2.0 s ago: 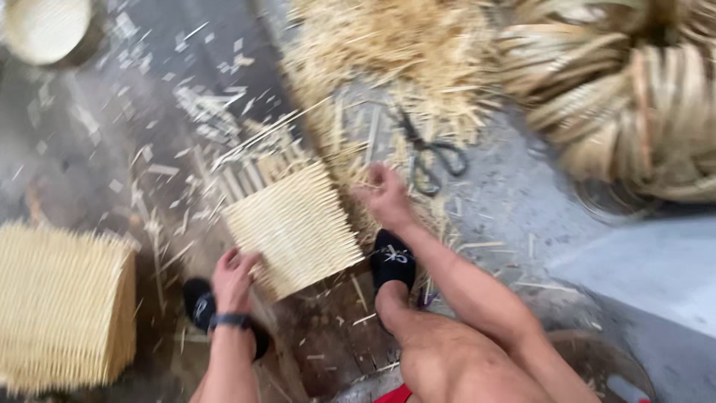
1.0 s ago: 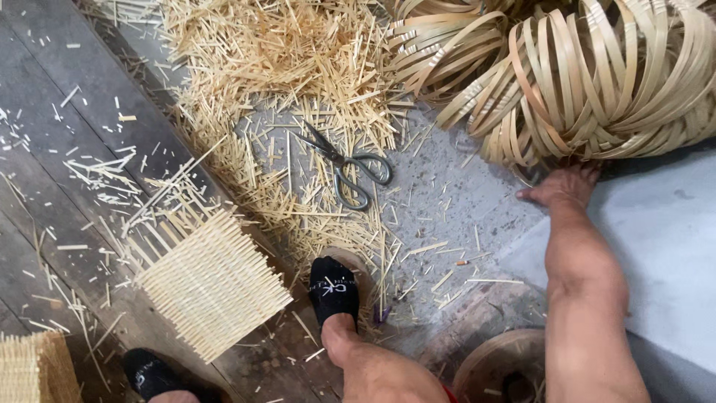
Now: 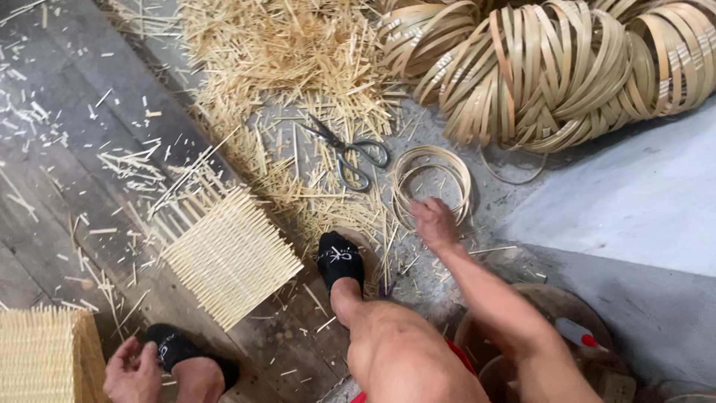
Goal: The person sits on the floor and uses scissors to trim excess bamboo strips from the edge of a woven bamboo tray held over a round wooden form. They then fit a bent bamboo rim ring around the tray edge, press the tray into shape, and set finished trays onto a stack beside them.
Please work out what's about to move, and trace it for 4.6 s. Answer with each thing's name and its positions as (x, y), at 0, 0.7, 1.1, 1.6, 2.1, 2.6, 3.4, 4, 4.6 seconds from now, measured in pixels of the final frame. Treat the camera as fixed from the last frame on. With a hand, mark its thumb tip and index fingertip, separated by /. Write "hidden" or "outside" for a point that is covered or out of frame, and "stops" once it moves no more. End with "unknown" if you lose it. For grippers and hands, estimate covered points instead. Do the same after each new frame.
bamboo rim ring: (432, 193) (161, 258) (160, 317) (139, 353) (167, 395) (129, 341) (157, 294) (185, 273) (182, 276)
left hand: (149, 336)/(133, 334) (160, 272)/(179, 253) (75, 323)/(99, 323) (64, 331)/(103, 338) (42, 331)/(106, 368) (34, 344)/(83, 324) (97, 312)/(104, 308) (146, 296)/(143, 296) (142, 296)/(140, 299)
right hand: (416, 210)/(409, 203) (218, 291)/(201, 282) (114, 238)/(142, 261) (89, 319)/(98, 305) (110, 365)/(103, 357) (98, 293)/(111, 282) (187, 259)/(191, 251) (211, 243)/(214, 234) (208, 250)/(214, 243)

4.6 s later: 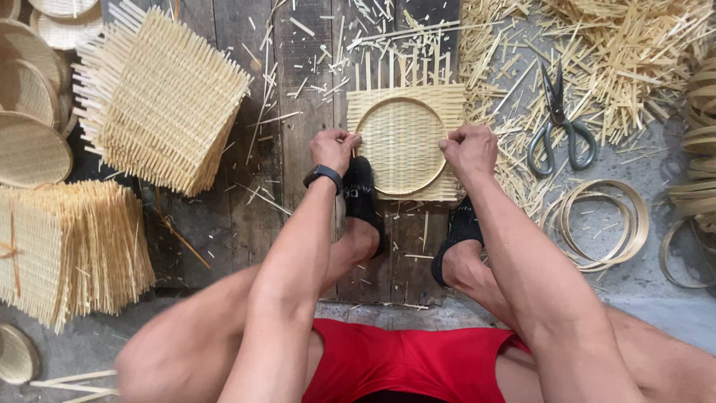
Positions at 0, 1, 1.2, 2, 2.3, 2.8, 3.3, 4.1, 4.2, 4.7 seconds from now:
woven bamboo mat: (405, 141) (409, 128) (408, 122) (403, 132) (405, 138) (424, 155) (419, 133) (422, 145) (423, 147) (420, 151)
bamboo rim ring: (401, 146) (405, 137) (403, 125) (403, 124) (407, 135) (428, 153) (423, 127) (424, 140) stops
large metal scissors: (558, 121) (558, 121) (558, 121) (558, 121) (558, 121) (555, 117) (543, 152) (471, 147) stops
round wooden form: hidden hidden hidden hidden hidden (428, 152) (424, 127) (426, 140) stops
left hand: (358, 135)/(350, 136) (395, 96)/(392, 84) (392, 86)/(392, 81) (397, 75)/(394, 82) (418, 115)/(404, 95) (406, 183)/(412, 164) (447, 151)/(422, 98) (445, 162)/(428, 113) (443, 165)/(434, 114) (432, 177)/(446, 126)
right hand: (443, 142)/(451, 140) (376, 180)/(379, 129) (374, 165)/(372, 125) (416, 73)/(410, 83) (524, 82)/(527, 92) (559, 146)/(583, 130) (527, 154)/(537, 157) (490, 144)/(511, 138) stops

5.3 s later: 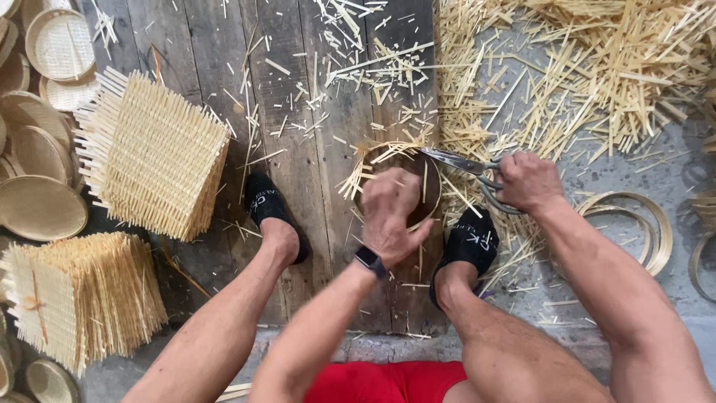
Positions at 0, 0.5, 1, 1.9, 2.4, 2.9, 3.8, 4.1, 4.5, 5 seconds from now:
large metal scissors: (479, 169) (476, 166) (477, 163) (466, 160) (459, 163) (465, 167) (465, 167) (460, 167) (536, 141) (548, 130)
left hand: (426, 220)/(406, 170) (420, 214)/(410, 167) (423, 204)/(377, 161) (417, 210)/(394, 158) (422, 205)/(401, 155) (418, 209)/(411, 159) (414, 220)/(426, 176) (407, 225)/(429, 184) (417, 223)/(420, 173) (390, 152)/(385, 150)
right hand: (495, 176)/(509, 169) (489, 171)/(506, 166) (488, 178)/(511, 160) (479, 171)/(505, 163) (478, 172)/(499, 165) (480, 164)/(500, 167) (481, 171)/(501, 168) (489, 170)/(496, 166) (524, 161)/(542, 163) (443, 182)/(448, 177)

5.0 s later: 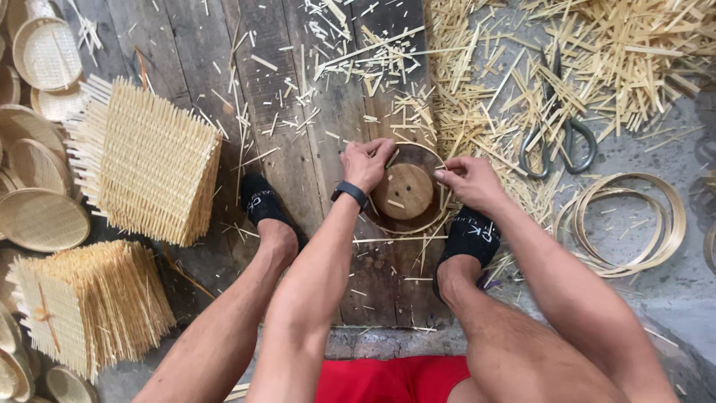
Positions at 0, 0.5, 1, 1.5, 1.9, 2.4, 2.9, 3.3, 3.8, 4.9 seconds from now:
woven bamboo mat: (405, 188) (407, 189) (408, 191) (404, 179) (392, 192) (379, 180) outside hidden hidden hidden
woven bamboo mat: hidden hidden hidden hidden (145, 150) (145, 150) (145, 150) (145, 150) (134, 146) (383, 169)
bamboo rim ring: (405, 188) (407, 189) (408, 191) (404, 179) (392, 192) (379, 180) outside hidden hidden hidden
round wooden form: (405, 190) (406, 190) (408, 189) (403, 177) (398, 189) (434, 183) (466, 166) (394, 167) (385, 164) hidden
left hand: (387, 143)/(382, 142) (377, 146)/(368, 144) (369, 189)/(366, 185) (390, 212)/(391, 210) (369, 203)/(369, 193) (341, 182)/(347, 185) (298, 108)/(320, 105) (358, 158)/(359, 151) (193, 178)/(175, 172) (344, 178)/(336, 174)
right hand: (443, 172)/(448, 166) (441, 186)/(452, 187) (448, 188)/(451, 190) (439, 196)/(440, 200) (426, 191)/(445, 166) (450, 185)/(439, 163) (503, 165)/(468, 157) (433, 168)/(418, 177) (427, 184)/(423, 190) (425, 172)/(431, 163)

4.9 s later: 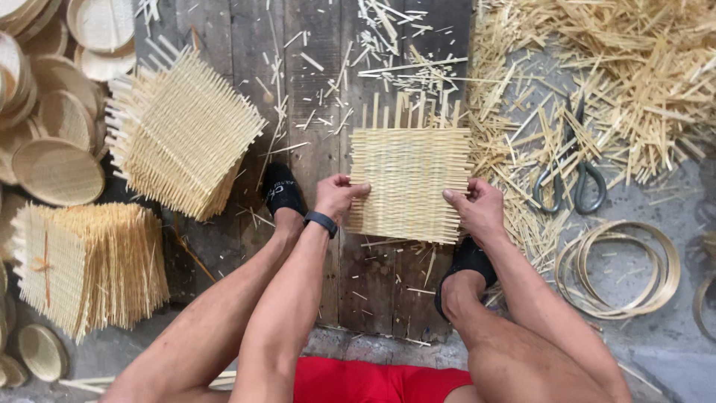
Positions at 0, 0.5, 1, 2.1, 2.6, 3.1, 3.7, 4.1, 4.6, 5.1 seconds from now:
bamboo rim ring: hidden hidden (656, 270) (451, 320) (396, 233) (398, 247) (404, 194) stops
left hand: (367, 186)/(359, 181) (363, 196)/(349, 181) (335, 177)/(309, 160) (380, 180)/(387, 240) (310, 167)/(331, 177) (354, 183)/(342, 205) (359, 184)/(355, 174) (356, 187)/(353, 180) (357, 189)/(350, 181) (356, 193)/(352, 187)
right hand: (447, 192)/(453, 185) (527, 218)/(540, 216) (626, 271)/(629, 268) (414, 246)/(410, 238) (489, 167)/(462, 190) (447, 185)/(471, 216) (450, 189)/(456, 181) stops

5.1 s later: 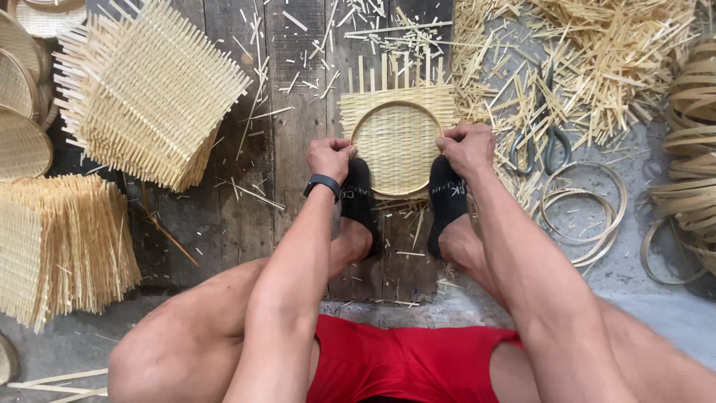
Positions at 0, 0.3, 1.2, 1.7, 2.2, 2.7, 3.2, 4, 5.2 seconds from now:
woven bamboo mat: (397, 141) (395, 134) (396, 119) (396, 132) (416, 145) (417, 121) (412, 129) stops
bamboo rim ring: (397, 149) (396, 144) (396, 120) (396, 133) (413, 143) (414, 122) (409, 131) stops
large metal scissors: (543, 119) (543, 119) (543, 119) (543, 119) (547, 122) (550, 121) (503, 136) (468, 164) (466, 140)
round wooden form: hidden hidden hidden hidden (411, 143) (415, 122) (410, 131) (415, 138) (414, 132)
left hand: (352, 149)/(347, 143) (360, 124)/(354, 116) (387, 77)/(388, 78) (395, 109)/(385, 93) (387, 179)/(398, 169) (434, 142)/(421, 92) (428, 152)/(406, 101) (410, 165)/(437, 137) (441, 143)/(400, 99)
right hand: (441, 140)/(447, 133) (404, 148)/(408, 129) (402, 72)/(400, 72) (494, 73)/(495, 87) (537, 158)/(550, 152) (527, 143)/(527, 150) (492, 144)/(492, 157) (456, 159)/(467, 174) (475, 152)/(495, 153)

